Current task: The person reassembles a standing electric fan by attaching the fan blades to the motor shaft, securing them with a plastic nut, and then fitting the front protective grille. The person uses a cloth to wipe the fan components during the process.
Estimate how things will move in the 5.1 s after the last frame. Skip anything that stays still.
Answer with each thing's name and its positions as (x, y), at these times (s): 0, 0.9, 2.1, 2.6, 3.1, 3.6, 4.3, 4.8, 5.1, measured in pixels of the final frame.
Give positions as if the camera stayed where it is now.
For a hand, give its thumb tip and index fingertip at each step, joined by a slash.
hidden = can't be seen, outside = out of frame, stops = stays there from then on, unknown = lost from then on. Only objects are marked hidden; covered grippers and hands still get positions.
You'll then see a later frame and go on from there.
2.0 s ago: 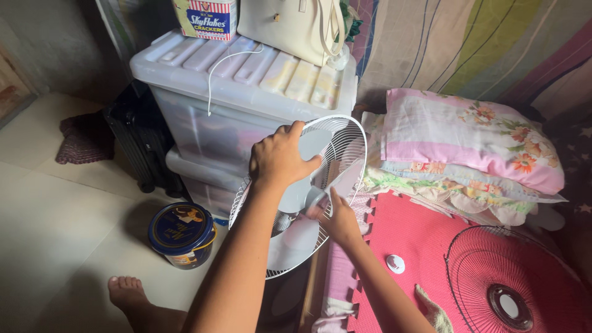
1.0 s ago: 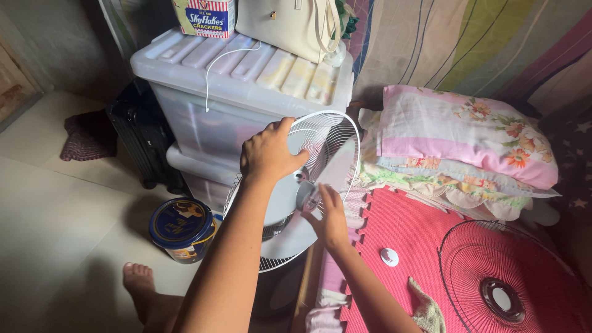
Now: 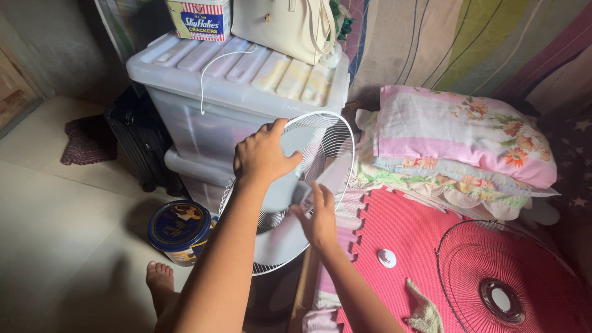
grey plastic fan blade: (296, 194) (298, 191) (298, 189) (296, 192) (293, 189) (293, 188) (298, 182) stops
left hand: (297, 155)/(283, 122) (298, 151)/(284, 117) (299, 151)/(284, 115) (296, 154)/(282, 116) (292, 158)/(287, 110) (273, 187)/(292, 161) (277, 191)/(289, 155) stops
right hand: (293, 210)/(312, 183) (294, 209)/(312, 181) (291, 215)/(300, 185) (298, 209)/(308, 184) (294, 204)/(307, 180) (299, 206)/(300, 179) (298, 205)/(301, 179) (292, 184)/(317, 174) (288, 207)/(316, 176)

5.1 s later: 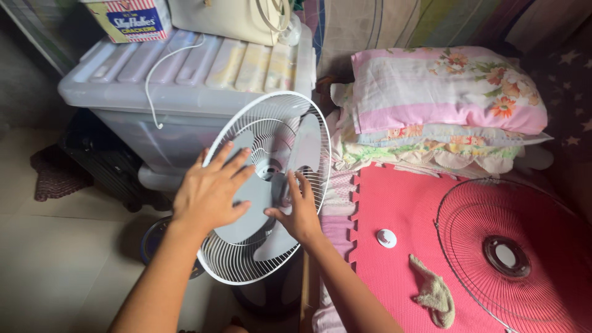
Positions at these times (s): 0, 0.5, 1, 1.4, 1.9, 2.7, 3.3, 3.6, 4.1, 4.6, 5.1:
grey plastic fan blade: (276, 187) (283, 192) (280, 200) stops
white plastic blade nut: (387, 238) (387, 238) (387, 238) (387, 238) (387, 238) (387, 238) (387, 238) (387, 238) (386, 243) (393, 261) (379, 244)
left hand: (250, 204)/(254, 164) (253, 206)/(262, 166) (261, 220)/(271, 184) (292, 243)/(308, 202) (307, 267)/(318, 207) (384, 270)/(391, 208) (376, 275)/(375, 227) (378, 271)/(379, 231) (375, 277)/(373, 241) (370, 274)/(370, 239) (326, 257)/(332, 222)
right hand: (267, 212)/(292, 173) (288, 212)/(306, 175) (350, 233)/(364, 206) (396, 256)/(410, 234) (455, 284)/(462, 267) (490, 284)/(505, 268) (390, 278)/(406, 250) (385, 280)/(392, 259) (389, 259)/(388, 234) (391, 265)/(398, 254) (374, 252)/(388, 241)

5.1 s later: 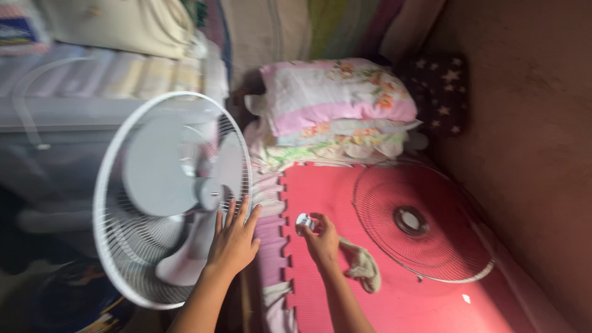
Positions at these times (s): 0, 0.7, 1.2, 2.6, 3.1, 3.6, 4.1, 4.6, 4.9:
white plastic blade nut: (305, 223) (209, 202) (184, 152) (183, 142) (178, 136) (176, 134) (176, 133) (174, 130) (169, 124)
left hand: (257, 240)/(258, 205) (203, 219)/(195, 180) (185, 169)/(178, 140) (187, 161)/(188, 134) (187, 152)/(181, 123) (183, 152)/(179, 122) (185, 150)/(179, 121) (185, 145)/(175, 116) (182, 137)/(167, 108)
right hand: (301, 227)/(311, 216) (208, 212)/(223, 183) (181, 163)/(191, 124) (200, 201)/(222, 172) (213, 211)/(201, 175) (210, 201)/(229, 170) (215, 214)/(198, 190) (218, 208)/(200, 194) (217, 221)/(200, 195)

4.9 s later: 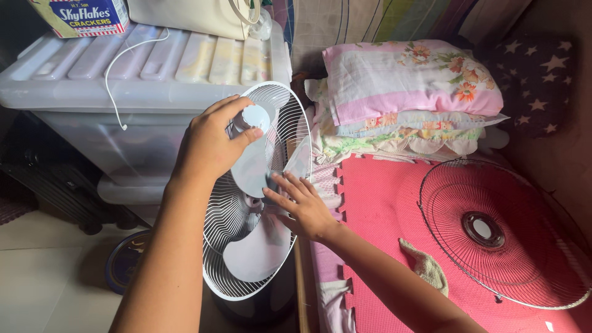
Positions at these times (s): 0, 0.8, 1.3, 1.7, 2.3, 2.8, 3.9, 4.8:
white plastic blade nut: (253, 119) (252, 121) (304, 163) (309, 154) (291, 186) (285, 185) (293, 185) (290, 186)
left hand: (260, 132)/(247, 99) (255, 140)/(251, 109) (303, 182)/(308, 150) (249, 182)/(250, 142) (248, 163)/(238, 108) (247, 166)/(237, 114) stops
right hand: (281, 217)/(268, 191) (328, 215)/(331, 183) (296, 175)/(304, 151) (308, 165)/(301, 146) (296, 198)/(291, 182) (289, 184)/(295, 189) (291, 200)/(302, 174) (294, 196)/(292, 179)

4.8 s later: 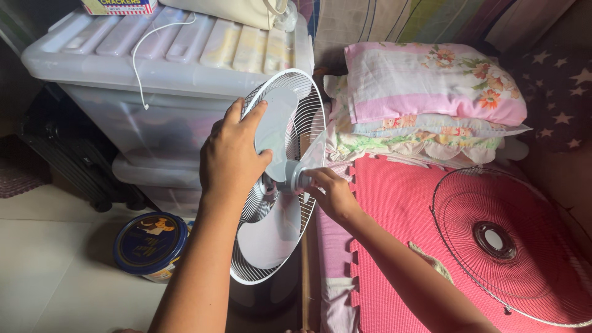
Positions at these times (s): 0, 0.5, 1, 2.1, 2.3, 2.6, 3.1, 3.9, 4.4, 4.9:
grey plastic fan blade: (289, 177) (289, 177) (289, 177) (284, 172) (282, 172) stops
left hand: (266, 155)/(261, 103) (267, 157)/(262, 105) (266, 157)/(261, 104) (284, 206)/(278, 172) (276, 200)/(277, 174) (271, 201)/(276, 175) (272, 198)/(276, 174) (275, 194)/(277, 174) stops
right hand: (307, 190)/(306, 173) (301, 198)/(306, 169) (304, 172)/(315, 191) (300, 191)/(303, 165) (301, 189)/(297, 169) (298, 174)/(302, 175) (299, 163)/(305, 188) (298, 171)/(306, 189) (300, 187)/(299, 168) (296, 168)/(301, 182)

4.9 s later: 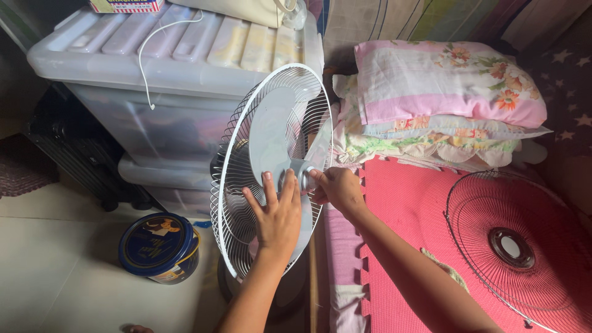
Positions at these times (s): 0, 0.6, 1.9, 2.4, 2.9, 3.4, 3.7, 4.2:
white plastic blade nut: (310, 178) (313, 179) (314, 180) (312, 178) (311, 181) (321, 186) (320, 188) (313, 184)
left hand: (294, 198)/(292, 179) (302, 191)/(301, 170) (298, 192)/(301, 172) (299, 195)/(301, 173) (295, 198)/(299, 174) (290, 216)/(296, 191) (289, 199)/(292, 170) (263, 180)/(264, 143)
right hand: (312, 172)/(317, 186) (308, 192)/(314, 171) (313, 177)/(323, 195) (311, 181)/(318, 181) (313, 195)/(316, 173) (321, 195)/(320, 180) stops

